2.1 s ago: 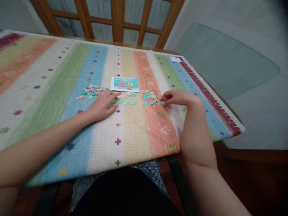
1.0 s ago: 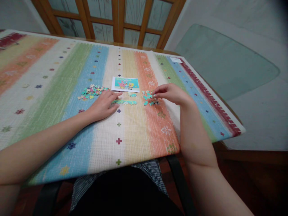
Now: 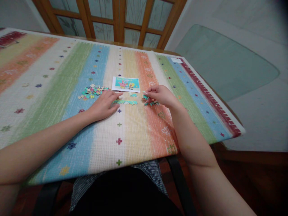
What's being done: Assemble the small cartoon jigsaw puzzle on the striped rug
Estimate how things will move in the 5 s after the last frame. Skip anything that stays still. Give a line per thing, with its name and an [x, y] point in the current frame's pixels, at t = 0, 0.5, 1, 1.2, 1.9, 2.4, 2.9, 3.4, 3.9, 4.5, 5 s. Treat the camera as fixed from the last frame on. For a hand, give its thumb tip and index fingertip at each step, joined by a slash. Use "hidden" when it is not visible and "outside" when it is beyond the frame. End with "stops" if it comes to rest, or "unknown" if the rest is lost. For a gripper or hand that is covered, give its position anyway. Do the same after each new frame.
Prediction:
teal puzzle piece: [145, 97] [145, 97] [151, 95] [156, 94] [156, 95] hidden hidden hidden hidden hidden hidden
teal puzzle piece: [153, 103] [153, 103] [153, 103] [153, 103] [153, 103] [153, 103] [151, 104] [152, 104] [151, 101] [149, 101] [141, 104]
right hand: [142, 95]/[146, 96] [142, 95]/[145, 96] [146, 92]/[151, 95] [154, 92]/[157, 94] [157, 96]/[157, 96] [157, 98]/[157, 100] [153, 105]/[151, 104] [153, 105]/[154, 104] [148, 99]/[151, 101] [147, 99]/[149, 101] [139, 102]/[141, 103]

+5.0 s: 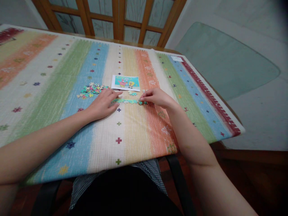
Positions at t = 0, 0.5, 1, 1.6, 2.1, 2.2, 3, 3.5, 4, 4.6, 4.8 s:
right hand: [139, 100]/[141, 102] [139, 100]/[139, 102] [139, 105]/[138, 102] [139, 104]/[137, 102] [139, 104]/[137, 102] [139, 103]/[137, 101] [144, 98]/[142, 98] [150, 98]/[148, 97] [146, 101]/[147, 101] [147, 97]/[146, 97] [150, 96]/[149, 97]

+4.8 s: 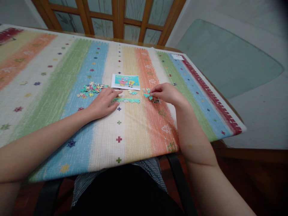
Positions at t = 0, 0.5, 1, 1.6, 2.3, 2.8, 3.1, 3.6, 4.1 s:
pale multicolored puzzle piece: [144, 90] [144, 90] [143, 91] [157, 86] [156, 88] [153, 90] hidden hidden hidden
right hand: [150, 95]/[149, 96] [154, 95]/[155, 95] [144, 91]/[141, 92] [158, 85]/[156, 86] [158, 86]/[156, 87] [153, 90]/[152, 91] [153, 94]/[152, 92] [148, 93]/[150, 93] [147, 94]/[151, 94]

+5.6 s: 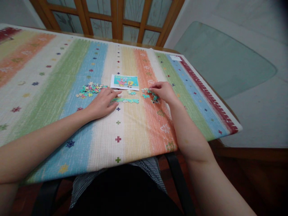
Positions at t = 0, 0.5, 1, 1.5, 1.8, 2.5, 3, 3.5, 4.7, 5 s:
teal puzzle piece: [148, 92] [150, 91] [152, 89] [154, 93] [153, 94] [152, 94] [140, 101] [140, 102] [140, 101] hidden
right hand: [149, 90]/[149, 90] [150, 89]/[149, 90] [151, 87]/[151, 87] [153, 96]/[156, 94] [154, 95]/[154, 94] [150, 93]/[154, 93] [136, 100]/[142, 99] [138, 100]/[141, 100] [141, 101]/[139, 102] [137, 101]/[135, 102]

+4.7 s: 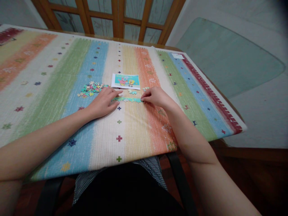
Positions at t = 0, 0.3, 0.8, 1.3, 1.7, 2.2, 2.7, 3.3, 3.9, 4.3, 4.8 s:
left hand: [119, 102]/[123, 93] [119, 102]/[122, 93] [108, 103]/[114, 91] [106, 101]/[108, 96] [109, 100]/[110, 98] [112, 101]/[111, 99] [112, 101]/[113, 99] [114, 103]/[119, 99] stops
right hand: [142, 100]/[141, 101] [138, 100]/[137, 101] [140, 97]/[137, 98] [139, 103]/[137, 100] [138, 103]/[136, 101] [138, 102]/[135, 101] [143, 96]/[139, 96] [155, 94]/[153, 94] [149, 98]/[147, 93] [146, 98]/[144, 95] [146, 97]/[147, 94]

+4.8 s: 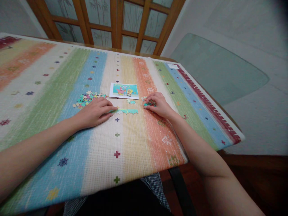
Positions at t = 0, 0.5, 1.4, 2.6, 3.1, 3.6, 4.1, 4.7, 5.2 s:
teal puzzle piece: [145, 105] [137, 115] stops
right hand: [144, 106]/[146, 104] [135, 115]/[138, 115] [136, 117]/[137, 115] [137, 117]/[135, 116] [138, 118]/[136, 117] [138, 118]/[136, 118] [137, 118]/[137, 119] [136, 118]/[135, 114] [136, 117]/[136, 114]

